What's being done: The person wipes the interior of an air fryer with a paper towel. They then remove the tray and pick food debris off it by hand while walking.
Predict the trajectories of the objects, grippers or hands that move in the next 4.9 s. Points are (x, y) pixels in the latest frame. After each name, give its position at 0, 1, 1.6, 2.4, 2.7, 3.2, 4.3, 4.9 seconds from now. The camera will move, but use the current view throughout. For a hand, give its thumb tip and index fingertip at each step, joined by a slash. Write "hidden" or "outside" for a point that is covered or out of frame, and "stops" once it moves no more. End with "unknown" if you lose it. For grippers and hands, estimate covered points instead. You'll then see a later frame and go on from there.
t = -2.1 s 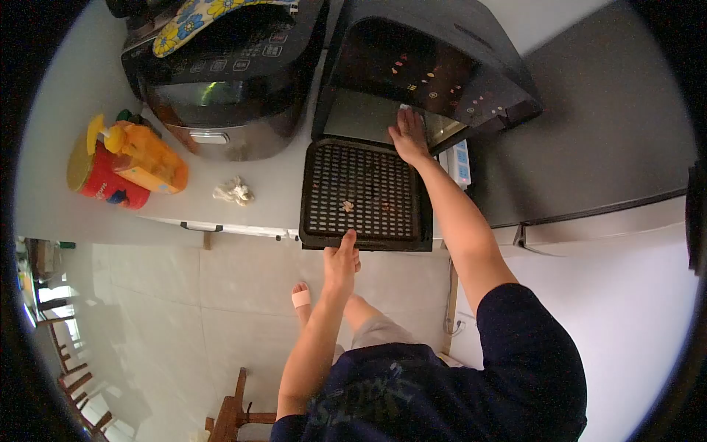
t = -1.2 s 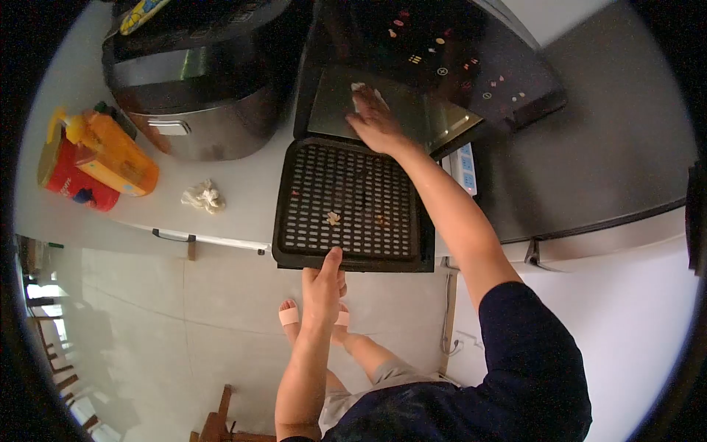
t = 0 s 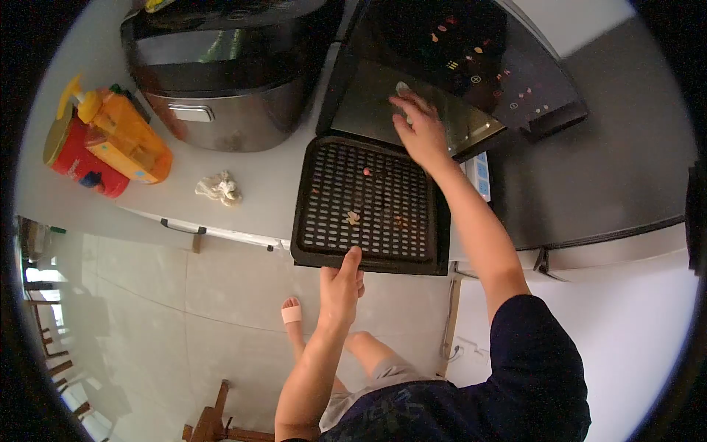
white paper towel: (404, 91) hidden (348, 111) (352, 101) (354, 97) (342, 114) hidden (389, 153)
right hand: (397, 112)/(397, 95) (351, 67)/(371, 46) (348, 102)/(339, 91) (347, 95)/(348, 84) (345, 121)/(340, 104) (349, 124)/(346, 117) (345, 105)/(353, 105) (407, 138)/(403, 138)

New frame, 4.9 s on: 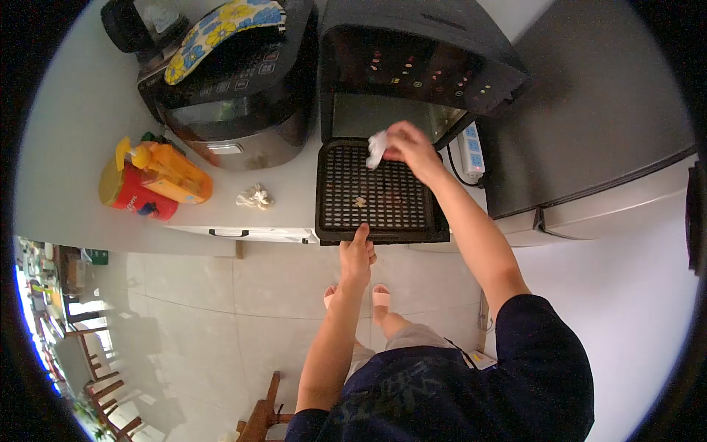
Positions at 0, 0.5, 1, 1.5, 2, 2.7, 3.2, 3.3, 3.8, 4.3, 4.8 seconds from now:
white paper towel: (377, 148) (365, 102) (345, 114) (388, 102) (398, 111) (416, 119) (387, 110) (393, 124) (357, 84) (344, 117) (347, 116)
right hand: (388, 134)/(386, 134) (355, 123)/(354, 118) (347, 118)/(339, 107) (383, 110)/(389, 105) (395, 132)/(397, 117) (398, 133)/(408, 139) (372, 130)/(383, 112) (383, 145)/(392, 124) (360, 95)/(357, 82) (351, 128)/(342, 128) (352, 129)/(344, 124)

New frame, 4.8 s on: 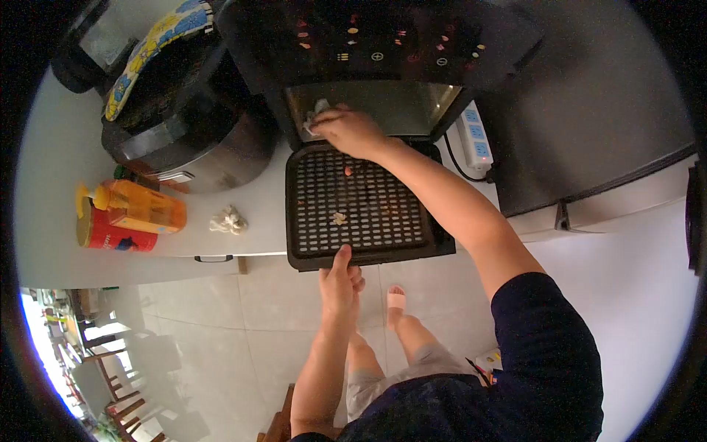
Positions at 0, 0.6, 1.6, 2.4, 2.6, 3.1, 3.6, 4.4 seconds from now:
white paper towel: (316, 115) (300, 97) hidden hidden (301, 105) (294, 98) (298, 105) (304, 115)
right hand: (324, 130)/(313, 125) (297, 100)/(296, 94) (287, 92)/(287, 94) (306, 97)/(301, 93) (306, 112)/(302, 103) (294, 111)/(302, 97) (311, 93)/(313, 102) (300, 127)/(313, 136)

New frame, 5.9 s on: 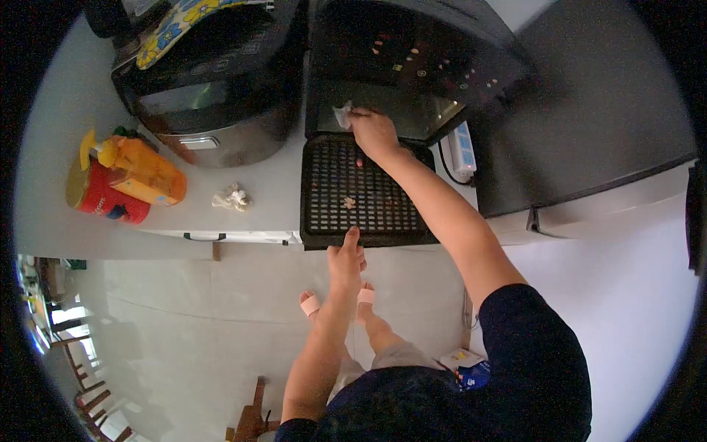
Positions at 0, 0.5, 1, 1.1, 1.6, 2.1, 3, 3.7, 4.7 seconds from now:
white paper towel: (344, 114) (357, 121) (391, 126) (360, 127) (320, 133) (320, 134) (324, 129) (383, 124) (407, 196)
left hand: (356, 226)/(349, 247) (356, 226)/(348, 249) (356, 232)/(349, 251) (354, 234)/(348, 253) (356, 234)/(350, 255) (351, 233)/(352, 256) (357, 234)/(354, 262) (329, 224)/(369, 239) (348, 169)/(363, 169)
right hand: (361, 125)/(350, 120) (377, 133)/(364, 126) (402, 132)/(394, 129) (372, 132)/(359, 124) (327, 132)/(324, 133) (329, 136)/(321, 134) (339, 137)/(331, 134) (397, 134)/(393, 133) (424, 201)/(422, 194)

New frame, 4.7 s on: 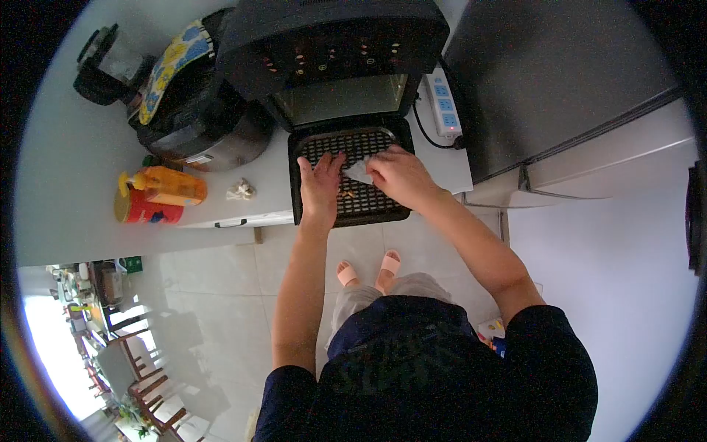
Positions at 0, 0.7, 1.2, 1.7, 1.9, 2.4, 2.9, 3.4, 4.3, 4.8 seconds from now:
white paper towel: (358, 171) (365, 148) (332, 122) (336, 97) (361, 84) (373, 91) (378, 87) (370, 80) (358, 91) (358, 91)
left hand: (301, 158)/(330, 152) (347, 140)/(349, 134) (317, 107)/(324, 104) (338, 102)/(335, 95) (359, 99)/(361, 85) (352, 102)/(356, 95) (369, 100)/(376, 86) (350, 107)/(358, 91) (396, 370)/(408, 366) outside
right hand: (376, 173)/(374, 167) (388, 142)/(388, 144) (387, 167)/(382, 157) (441, 202)/(436, 197) (443, 168)/(444, 162) (435, 161)/(434, 156) (434, 161)/(433, 157) (433, 170)/(441, 158) (346, 428)/(350, 428) (324, 429)/(317, 421)

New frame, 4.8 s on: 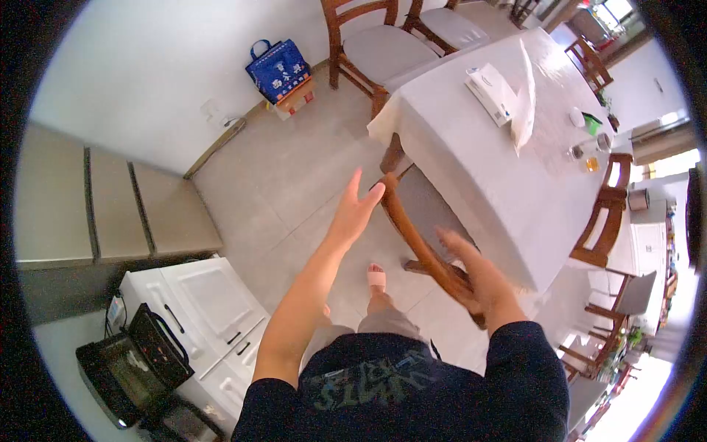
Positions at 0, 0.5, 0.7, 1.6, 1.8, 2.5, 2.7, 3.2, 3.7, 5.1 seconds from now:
wooden chair with gray seat cushion: (431, 238) (426, 233) (419, 239) (304, 307) (288, 306) (276, 264) (280, 251) (289, 243) (258, 293) hidden
left hand: (378, 185)/(363, 178) (392, 185)/(382, 177) (374, 207)/(364, 199) (279, 413)/(262, 405) (310, 400)/(290, 397) (348, 315)/(317, 308) (361, 286)/(332, 275) (359, 273)/(351, 248) (196, 389)/(193, 384) (160, 389)/(159, 392)
right hand: (434, 227)/(438, 236) (409, 231)/(408, 242) (405, 250)/(406, 259) (341, 305)/(354, 294) (315, 303)/(326, 287) (304, 241)/(306, 222) (305, 225)/(306, 207) (311, 219)/(309, 205) (211, 290)/(211, 283) (137, 364)/(137, 364)

